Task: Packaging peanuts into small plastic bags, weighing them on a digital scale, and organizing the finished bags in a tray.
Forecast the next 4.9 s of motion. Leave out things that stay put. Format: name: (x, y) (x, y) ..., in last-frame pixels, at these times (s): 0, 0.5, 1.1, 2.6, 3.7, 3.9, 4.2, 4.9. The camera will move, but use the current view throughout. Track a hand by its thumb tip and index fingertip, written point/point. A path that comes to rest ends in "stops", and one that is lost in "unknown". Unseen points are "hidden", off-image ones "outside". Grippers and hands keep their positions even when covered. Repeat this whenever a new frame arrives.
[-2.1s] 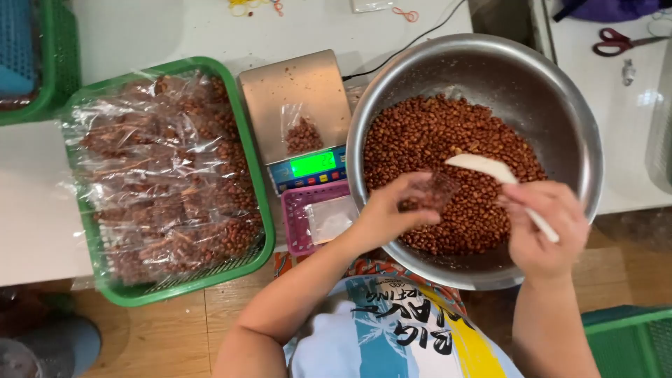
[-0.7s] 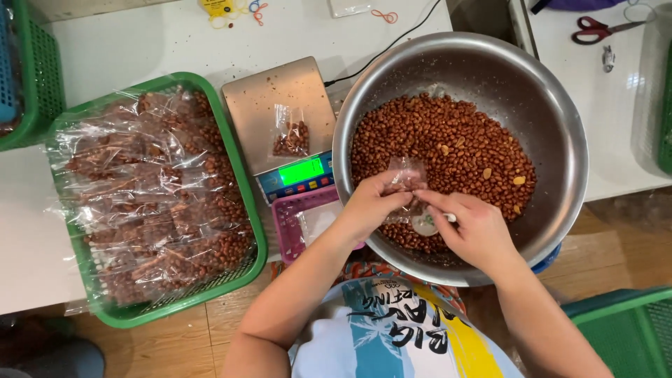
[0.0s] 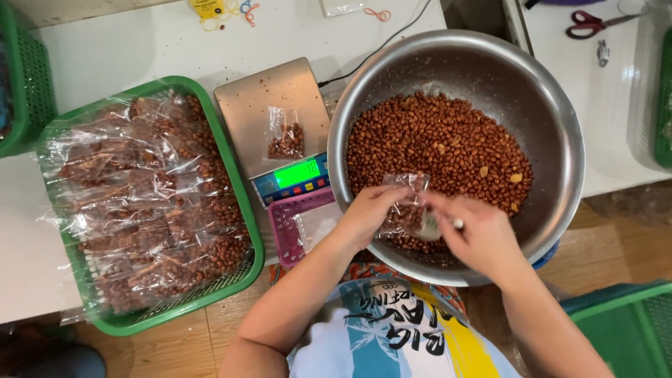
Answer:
white plastic spoon: (441, 224) (448, 208) (421, 201) (459, 180) (431, 218) (433, 223) (438, 220) (448, 221)
small clear bag of peanuts: (286, 139) (286, 139) (235, 93) (288, 130) (290, 125) stops
small clear bag of peanuts: (404, 207) (403, 215) (278, 137) hidden (401, 194) (402, 197) (407, 196) (411, 226)
left hand: (408, 187)/(413, 189) (416, 203)/(420, 202) (240, 99)/(244, 100) (282, 112)/(295, 115) (407, 193)/(410, 165) (407, 202)/(412, 174) (405, 202)/(414, 172) (423, 210)/(428, 206)
right hand: (437, 215)/(423, 199) (444, 195)/(436, 172) (426, 202)/(422, 196) (468, 194)/(466, 184) (427, 204)/(415, 192) (427, 211)/(416, 200) (433, 210)/(422, 193) (451, 208)/(433, 182)

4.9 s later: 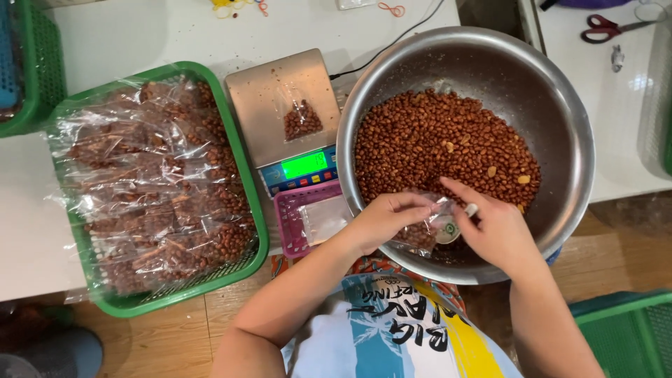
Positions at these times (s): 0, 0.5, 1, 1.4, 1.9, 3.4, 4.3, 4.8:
white plastic spoon: (457, 222) (456, 223) (441, 207) (452, 184) (423, 189) (505, 165) (430, 209) (433, 220)
small clear bag of peanuts: (301, 119) (289, 113) (184, 168) (192, 167) (214, 166) stops
small clear bag of peanuts: (420, 225) (305, 114) (296, 124) (296, 124) (296, 124) (296, 124) (373, 150) (407, 195)
small clear bag of peanuts: hidden hidden hidden hidden hidden (398, 171) (293, 115) (293, 115)
left hand: (433, 210)/(438, 206) (281, 102)/(288, 99) (190, 174)/(186, 162) (228, 166)/(204, 144) (333, 208)/(326, 200) (397, 169)/(405, 165) (363, 146)/(359, 144) (410, 195)/(421, 182)
right hand: (461, 209)/(443, 182) (457, 214)/(453, 189) (445, 205)/(440, 196) (459, 183)/(457, 175) (421, 185)/(415, 185) (523, 188)/(513, 180) (431, 201)/(430, 200) (432, 209)/(419, 199)

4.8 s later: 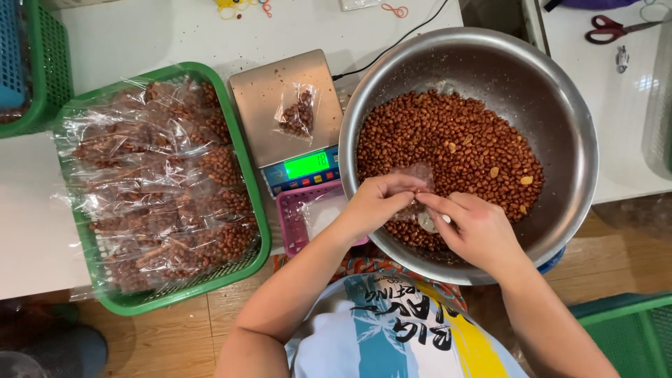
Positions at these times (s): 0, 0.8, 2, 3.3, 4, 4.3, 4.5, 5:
white plastic spoon: (436, 219) (446, 219) (432, 202) (425, 198) (483, 181) (470, 184) (493, 170) (462, 189)
small clear bag of peanuts: (410, 194) (412, 210) (287, 115) (287, 115) (287, 115) (287, 115) (287, 115) (289, 108)
small clear bag of peanuts: (296, 113) (296, 113) (275, 52) (355, 163) (381, 184) (413, 192) (369, 151) (298, 107)
left hand: (413, 194)/(424, 181) (420, 181)/(423, 186) (257, 66)/(226, 35) (369, 183)/(350, 133) (383, 207)/(388, 164) (421, 219)/(416, 169) (367, 144)/(378, 156) (283, 96)/(291, 81)
right hand: (435, 208)/(422, 198) (448, 210)/(432, 185) (436, 206)/(429, 199) (432, 192)/(424, 187) (494, 182)/(487, 176) (478, 202)/(471, 193) (503, 186)/(499, 177) (471, 199)/(467, 190)

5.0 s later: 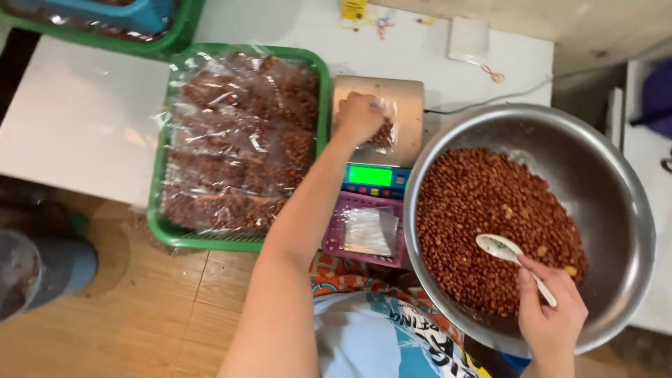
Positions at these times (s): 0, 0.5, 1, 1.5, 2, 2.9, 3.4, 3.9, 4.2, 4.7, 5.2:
white plastic spoon: (520, 258) (498, 246) (492, 240) (485, 217) (473, 247) (511, 242) (516, 250) (553, 255) (539, 254) (490, 225) (484, 239)
small clear bag of peanuts: (375, 126) (212, 130) (173, 164) (186, 168) stops
small clear bag of peanuts: (383, 128) (376, 135) (376, 135) (376, 135) (376, 135) (376, 135) (376, 135) (377, 127) (319, 86) (165, 198) (186, 214)
small clear bag of peanuts: hidden hidden hidden hidden (365, 226) (428, 226) (473, 239) (386, 132) (379, 135) stops
left hand: (374, 114)/(385, 104) (187, 121)/(178, 115) (185, 165)/(154, 157) (370, 224)/(372, 216) (363, 227)/(362, 229) (421, 225)/(419, 226) (487, 261)/(493, 231) (381, 112)/(385, 116) (312, 104)/(327, 95) (170, 208)/(155, 193) (300, 222)/(305, 205)
right hand: (526, 271)/(524, 261) (499, 246)/(502, 240) (501, 245)/(500, 234) (489, 222)/(489, 221) (471, 243)/(462, 242) (529, 243)/(517, 237) (517, 267)/(510, 251) (565, 267)/(560, 259) (551, 260)/(548, 252) (499, 231)/(500, 221) (497, 243)/(493, 250)

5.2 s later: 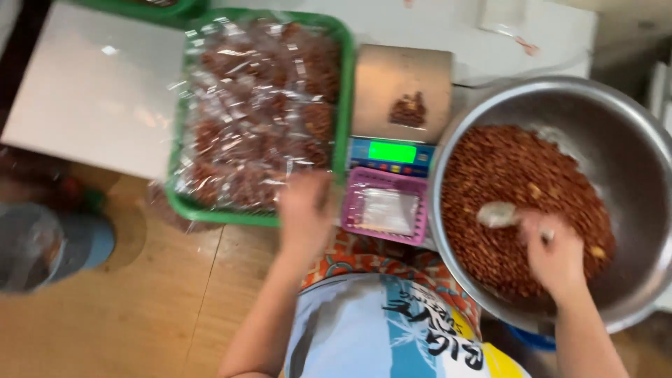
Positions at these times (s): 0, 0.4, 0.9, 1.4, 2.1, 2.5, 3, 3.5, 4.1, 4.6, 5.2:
white plastic spoon: (517, 218) (536, 193) (501, 222) (564, 215) (597, 223) (501, 232) (500, 234) (589, 230) (552, 235) (518, 248) (526, 265)
small clear bag of peanuts: (407, 107) (407, 107) (407, 107) (407, 107) (407, 107) (411, 48) (466, 147) (502, 227) (403, 108) (409, 114) (409, 114)
small clear bag of peanuts: hidden hidden (395, 191) (481, 209) (440, 121) (409, 111) (409, 111) (409, 111) (409, 111) (516, 177) (501, 231)
left hand: (327, 196)/(333, 178) (388, 214)/(390, 193) (406, 186)/(402, 185) (483, 205)/(479, 205) (441, 101)/(409, 74) (406, 49)/(406, 38) (477, 167)/(462, 112) (495, 247)/(520, 201) (414, 83)/(400, 77) (514, 156)/(508, 152) (499, 233)/(515, 207)
right hand: (531, 223)/(526, 230) (542, 193)/(535, 186) (518, 215)/(505, 216) (596, 216)/(576, 212) (604, 238)/(601, 228) (511, 236)/(503, 227) (515, 232)/(507, 227) (594, 249)/(588, 237) (552, 250)/(550, 240) (523, 244)/(522, 243) (526, 254)/(517, 243)

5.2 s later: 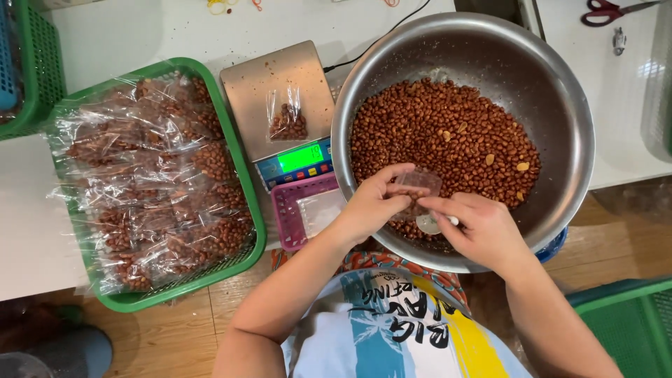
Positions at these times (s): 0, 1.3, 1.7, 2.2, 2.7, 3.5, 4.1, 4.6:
white plastic spoon: (439, 222) (453, 211) (457, 208) (453, 198) (446, 202) (445, 166) (449, 183) (420, 173)
small clear bag of peanuts: (287, 120) (287, 120) (287, 120) (287, 120) (278, 115) (121, 229) (139, 222) (139, 222)
small clear bag of peanuts: (414, 195) (416, 204) (413, 203) (405, 195) (292, 135) stops
left hand: (411, 199)/(418, 166) (425, 170)/(429, 183) (409, 175)/(427, 189) (398, 165)/(413, 174) (275, 91)/(264, 81) (134, 225)/(103, 232) (324, 209)/(321, 198) (296, 197)/(299, 203)
right hand: (435, 211)/(424, 204) (449, 204)/(435, 189) (454, 199)/(442, 178) (454, 187)/(445, 165) (449, 198)/(446, 175) (452, 167)/(452, 159) (448, 180)/(446, 179) (422, 162)/(417, 169)

